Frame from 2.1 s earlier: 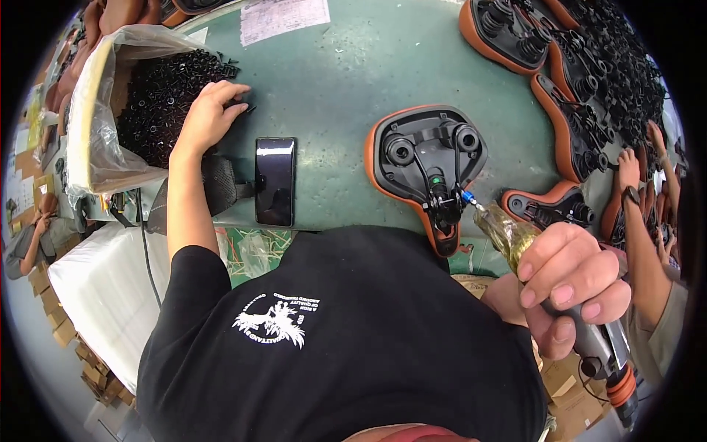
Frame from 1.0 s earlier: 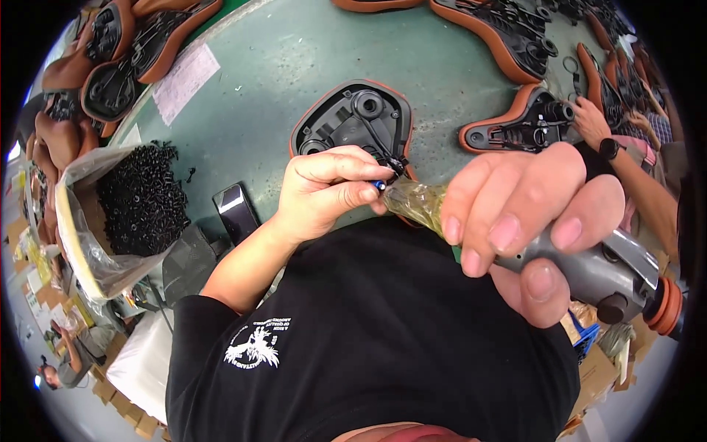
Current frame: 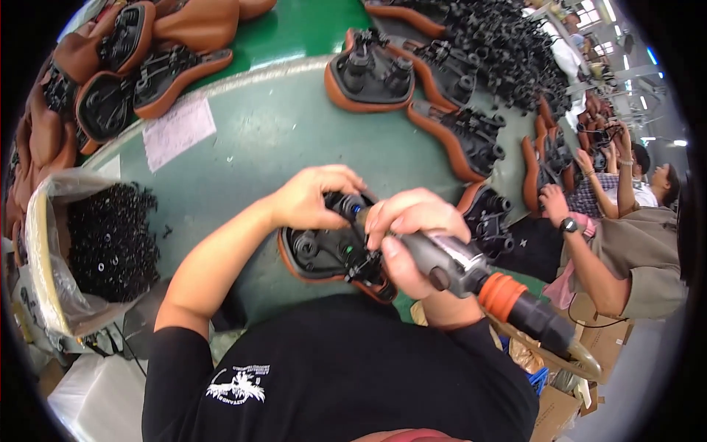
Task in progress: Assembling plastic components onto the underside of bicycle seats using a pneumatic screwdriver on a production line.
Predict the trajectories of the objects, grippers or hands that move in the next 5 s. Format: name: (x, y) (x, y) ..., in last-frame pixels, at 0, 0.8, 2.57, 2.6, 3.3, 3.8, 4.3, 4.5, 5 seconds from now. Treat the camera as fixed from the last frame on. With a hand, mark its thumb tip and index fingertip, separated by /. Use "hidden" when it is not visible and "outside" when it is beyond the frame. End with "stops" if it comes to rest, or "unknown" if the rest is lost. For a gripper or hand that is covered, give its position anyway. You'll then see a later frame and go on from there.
grey pneumatic screwdriver: (447, 263) (515, 284) (367, 177) (364, 179) (496, 346) (454, 349) (463, 339) (454, 308) (437, 299)
brown bicycle seat with black underside: (329, 245) (272, 149) outside stops
brown bicycle seat with black underside: (370, 75) (370, 75) (291, 207) (289, 204) (327, 222) stops
small black screw: hidden hidden hidden hidden (330, 278) (332, 285) (335, 298) (341, 277) (318, 272)
left hand: (342, 224)/(354, 200) (246, 127)/(243, 95) (233, 212)/(235, 208) (236, 208)/(238, 204) (319, 287)/(328, 275) (332, 298)/(339, 280) (325, 284)/(321, 251) (301, 231)/(288, 195) (310, 227)/(284, 196)
right hand: (385, 236)/(398, 225) (469, 265)/(490, 250) (350, 193)/(344, 176) (351, 200)/(344, 184) (448, 354)/(489, 333) (445, 363)/(478, 319) (442, 355)/(469, 336) (417, 298)/(442, 282) (401, 286)/(422, 266)

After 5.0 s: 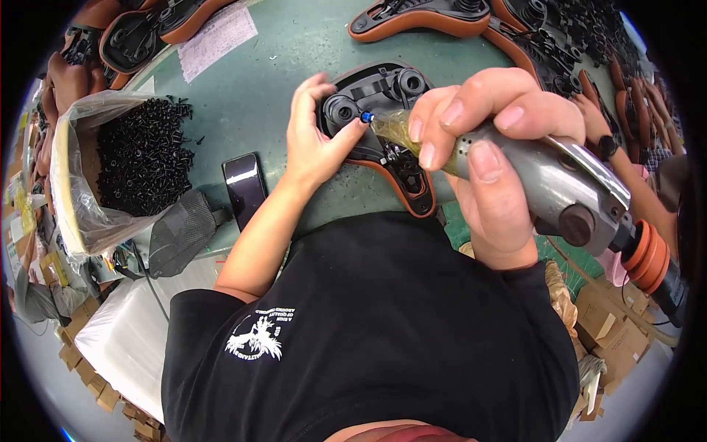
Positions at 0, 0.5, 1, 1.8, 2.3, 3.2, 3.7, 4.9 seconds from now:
grey pneumatic screwdriver: (530, 177) (422, 149) (376, 121) (604, 246) (589, 255) (547, 154) (517, 121) (549, 87)
brown bicycle seat with black underside: (378, 122) (370, 124) (381, 139) (392, 117) (392, 117) (389, 144) (391, 147) hidden
left hand: (360, 122)/(331, 88) (359, 117)/(344, 100) (367, 128)/(347, 101) (309, 131)/(318, 116) (402, 176)/(408, 159) (389, 114)/(395, 89) (401, 121)/(392, 91) unknown
right hand: (477, 156)/(512, 114) (347, 126)/(340, 100) (324, 131)/(302, 107) (533, 232)/(575, 181) (545, 261)/(588, 237) (479, 111)/(502, 85) (446, 98)/(467, 71) (505, 72)/(519, 40)

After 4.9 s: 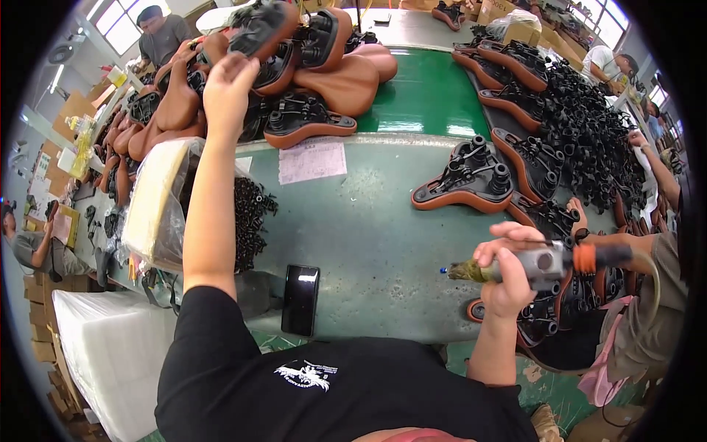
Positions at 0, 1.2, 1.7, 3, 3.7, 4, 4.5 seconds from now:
grey pneumatic screwdriver: (530, 263) (509, 310) (510, 326) (490, 283) (436, 264) (486, 315) (524, 340)
brown bicycle seat with black underside: (263, 30) (273, 70) stops
brown bicycle seat with black underside: (467, 179) (467, 179) (467, 179) (428, 274) (428, 287) stops
left hand: (251, 61)/(245, 56) (365, 255)/(379, 248) (400, 306)/(408, 296) (419, 261)/(414, 242) (423, 263)/(412, 241) (314, 225)/(305, 214) (401, 269)/(415, 266)
right hand: (505, 255)/(518, 233) (482, 330)/(485, 311) (487, 332)/(517, 305) (461, 272)/(475, 252) (404, 257)/(404, 239) (471, 312)/(490, 292) (522, 353)/(544, 333)

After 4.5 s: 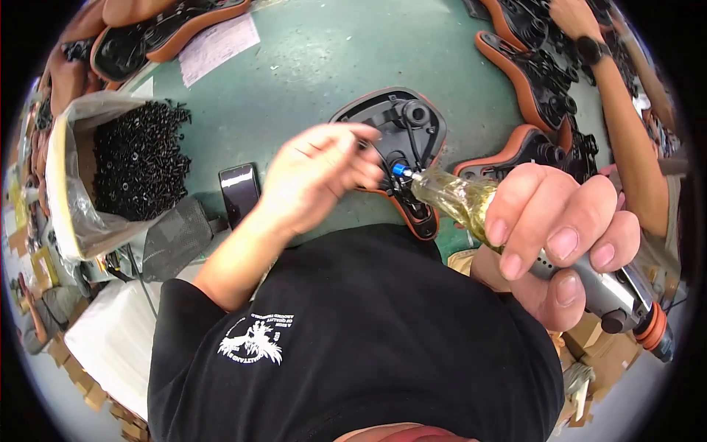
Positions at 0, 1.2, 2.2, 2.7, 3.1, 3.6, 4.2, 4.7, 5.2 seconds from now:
grey pneumatic screwdriver: (569, 271) (574, 210) (584, 233) (541, 229) (495, 196) (485, 183) (547, 254) (551, 228) (537, 199)
brown bicycle seat with black underside: (395, 144) (390, 152) (367, 102) hidden hidden hidden hidden hidden hidden
brown bicycle seat with black underside: (519, 157) (519, 157) (519, 157) (519, 157) (509, 160) (388, 138) stops
small black screw: hidden hidden hidden hidden hidden (239, 121) (368, 190) (405, 132) (386, 125)
left hand: (345, 139)/(367, 131) (392, 124)/(417, 79) (372, 87)/(377, 61) (229, 72)/(220, 63) (189, 138)/(182, 137) (224, 123)/(234, 113) (366, 195)/(376, 182) (359, 138)/(347, 86) (364, 133)/(349, 100)
right hand: (562, 290)/(605, 269) (534, 182)/(569, 141) (539, 199)/(573, 179) (524, 215)/(529, 209) (465, 197)/(473, 187) (455, 206)/(452, 187) (514, 260)/(564, 223) (507, 204)/(543, 172) (488, 176)/(519, 137)

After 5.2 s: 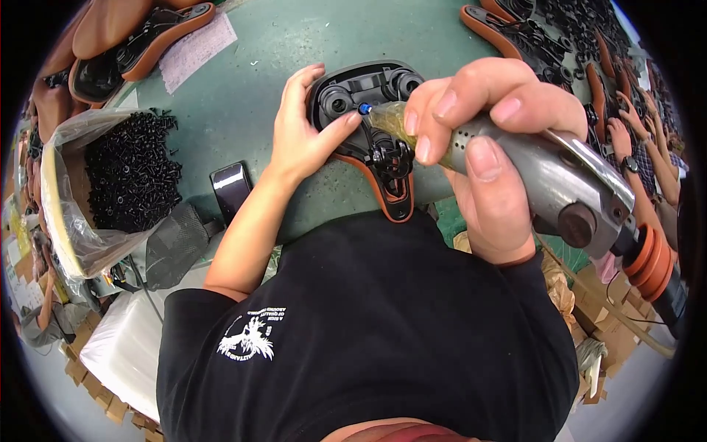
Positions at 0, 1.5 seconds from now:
grey pneumatic screwdriver: (536, 177) (520, 206)
brown bicycle seat with black underside: (370, 122) (319, 168)
left hand: (351, 119)/(332, 87) (181, 140)/(180, 139)
right hand: (478, 153)/(508, 106) (509, 218)/(544, 169)

